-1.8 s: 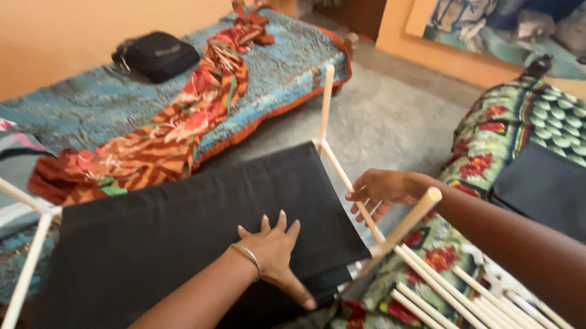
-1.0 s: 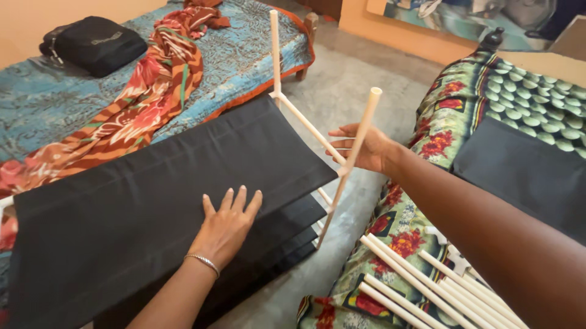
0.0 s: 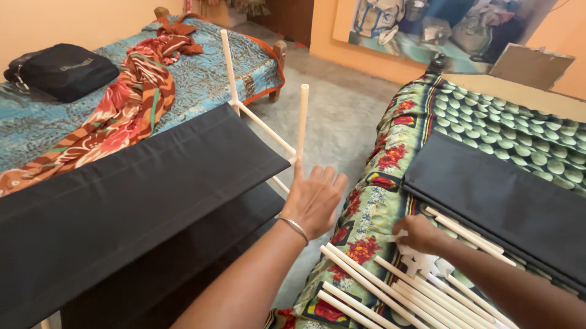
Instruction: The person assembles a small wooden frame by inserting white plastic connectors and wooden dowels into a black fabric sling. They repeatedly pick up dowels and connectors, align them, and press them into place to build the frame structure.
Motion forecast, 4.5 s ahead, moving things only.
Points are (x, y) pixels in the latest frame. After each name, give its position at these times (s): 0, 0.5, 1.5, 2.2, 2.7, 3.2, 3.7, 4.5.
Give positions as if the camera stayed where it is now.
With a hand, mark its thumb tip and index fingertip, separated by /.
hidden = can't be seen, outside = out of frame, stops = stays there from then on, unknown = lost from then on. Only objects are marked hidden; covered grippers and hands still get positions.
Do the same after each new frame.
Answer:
black fabric shelf rack: (137, 210) (137, 210) (137, 210) (137, 210) (137, 210) (137, 210) (137, 210) (159, 222)
white plastic connector: (403, 239) (380, 197) outside outside outside outside outside outside
left hand: (330, 204)/(337, 185) (335, 196)/(321, 187) outside outside outside outside outside outside
right hand: (400, 242)/(395, 232) (382, 196)/(379, 194) (21, 181)/(36, 169) outside outside outside outside outside

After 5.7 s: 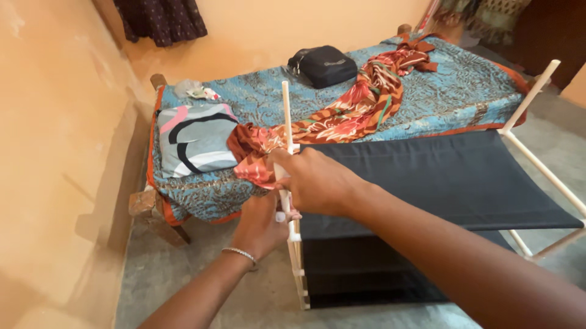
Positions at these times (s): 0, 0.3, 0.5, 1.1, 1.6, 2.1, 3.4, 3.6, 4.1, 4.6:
black fabric shelf rack: (421, 201) (429, 199) (429, 201) (413, 181) stops
white plastic connector: (282, 174) (288, 172) (285, 161) (285, 161) (285, 161) hidden hidden hidden hidden hidden
white plastic connector: (280, 217) (277, 214) (289, 231) (451, 146) (553, 122) outside outside outside outside outside
left hand: (301, 214)/(289, 199) (301, 211)/(286, 206) (312, 237)/(296, 243) (443, 134)/(452, 141) (555, 118)/(561, 115) outside outside outside outside outside
right hand: (282, 194)/(275, 163) (293, 191)/(279, 143) (333, 175)/(320, 123) (473, 157)/(457, 121) (570, 130)/(564, 119) outside outside outside outside outside

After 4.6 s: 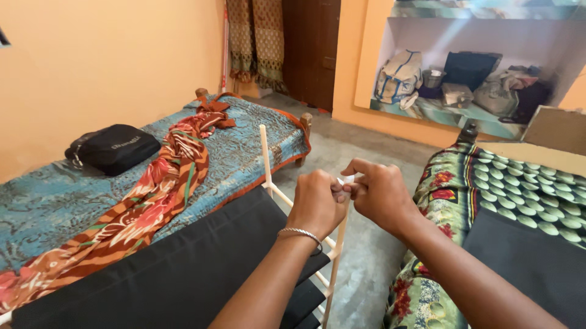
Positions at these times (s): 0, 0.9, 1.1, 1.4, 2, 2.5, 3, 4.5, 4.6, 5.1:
black fabric shelf rack: (183, 279) (171, 268) (182, 262) (195, 256) (187, 262) (180, 262) (175, 268) (203, 276) (199, 276) outside
white plastic connector: (346, 181) (336, 172) hidden hidden hidden hidden (334, 180) (326, 170) stops
white plastic connector: hidden hidden hidden hidden hidden hidden hidden outside outside (401, 245)
left hand: (341, 192)/(338, 194) (343, 207)/(343, 194) (351, 209)/(345, 210) (347, 216)/(347, 212) (350, 221)/(345, 222) (342, 216)/(344, 201) (337, 213)/(340, 200) (294, 261)/(288, 239) (290, 268)/(288, 242) outside
right hand: (354, 182)/(348, 172) (315, 168)/(328, 162) (319, 146)/(320, 172) (322, 156)/(326, 190) (331, 153)/(322, 181) (335, 155)/(325, 188) (328, 192)/(328, 180) outside outside (390, 241)/(397, 255)

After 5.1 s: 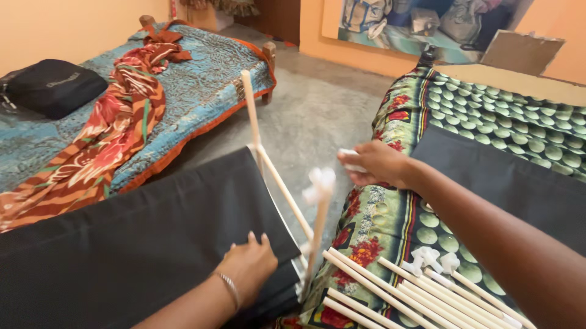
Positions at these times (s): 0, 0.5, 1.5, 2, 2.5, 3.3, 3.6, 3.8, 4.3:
black fabric shelf rack: (151, 251) (117, 277) (99, 225) stops
white plastic connector: (350, 157) (256, 111) (238, 86) (243, 83) (246, 93) (245, 97) (248, 100) (246, 105) (247, 110)
white plastic connector: (355, 167) (285, 128) (213, 122) (226, 98) (228, 106) (242, 121) (235, 125) (239, 126) hidden
left hand: (249, 274)/(261, 251) (230, 189)/(225, 191) (207, 83)/(217, 97) (246, 86)/(247, 80) (247, 93)/(251, 95) (248, 115)/(251, 115) (252, 120)/(246, 100) (254, 122)/(247, 112) (262, 125)/(250, 119)
right hand: (340, 154)/(346, 167) (253, 88)/(255, 123) (248, 74)/(241, 85) (251, 95)/(251, 93) (251, 100)/(250, 88) (257, 100)/(248, 95) (268, 109)/(253, 101) (270, 109)/(251, 99) (265, 114)/(242, 105)

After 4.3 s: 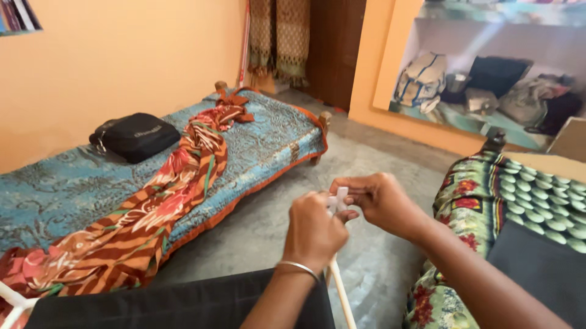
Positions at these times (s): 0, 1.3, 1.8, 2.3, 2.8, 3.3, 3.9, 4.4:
black fabric shelf rack: (183, 306) (174, 310) (177, 295) (175, 307) (172, 317) outside outside outside
white plastic connector: (340, 198) (332, 198) (337, 195) (337, 197) (339, 196) (338, 199) (295, 139) (295, 139)
white plastic connector: hidden hidden hidden hidden hidden hidden (190, 208) (92, 306)
left hand: (351, 214)/(339, 205) (335, 216)/(342, 212) (331, 228)/(339, 213) (334, 228)/(338, 220) (337, 228)/(342, 216) (332, 229)/(334, 223) (187, 196)/(192, 203) (91, 280)/(91, 288)
right hand: (352, 200)/(330, 188) (342, 207)/(333, 184) (338, 210)/(339, 182) (335, 212)/(332, 187) (337, 208)/(333, 193) (332, 208)/(332, 191) (266, 199)/(270, 163) outside

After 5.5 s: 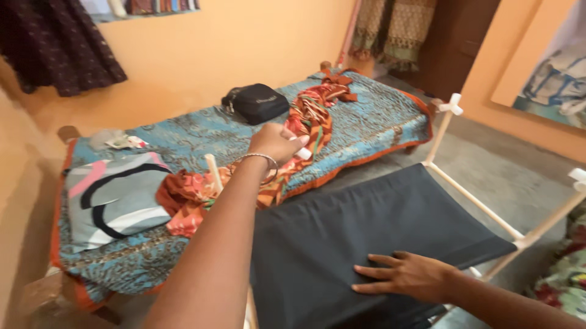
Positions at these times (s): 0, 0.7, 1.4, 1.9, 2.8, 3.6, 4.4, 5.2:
black fabric shelf rack: (366, 251) (355, 238) (355, 238) (355, 238) (355, 238) (357, 236) (361, 263) (360, 245)
white plastic connector: (301, 150) (214, 158) (214, 164) (219, 174) (213, 178) (218, 207) hidden hidden
left hand: (305, 141)/(293, 146) (205, 148)/(208, 152) (201, 154)/(209, 156) (214, 173)/(216, 163) (224, 188)/(217, 180) (230, 205)/(233, 204) (241, 204)/(236, 203) (241, 205)/(234, 202)
right hand: (400, 285)/(355, 287) (235, 171)/(221, 141) (226, 160)/(215, 157) (215, 168)/(214, 164) (214, 175)/(215, 172) (207, 204)/(217, 191) (225, 203)/(217, 177) (221, 198)/(214, 182)

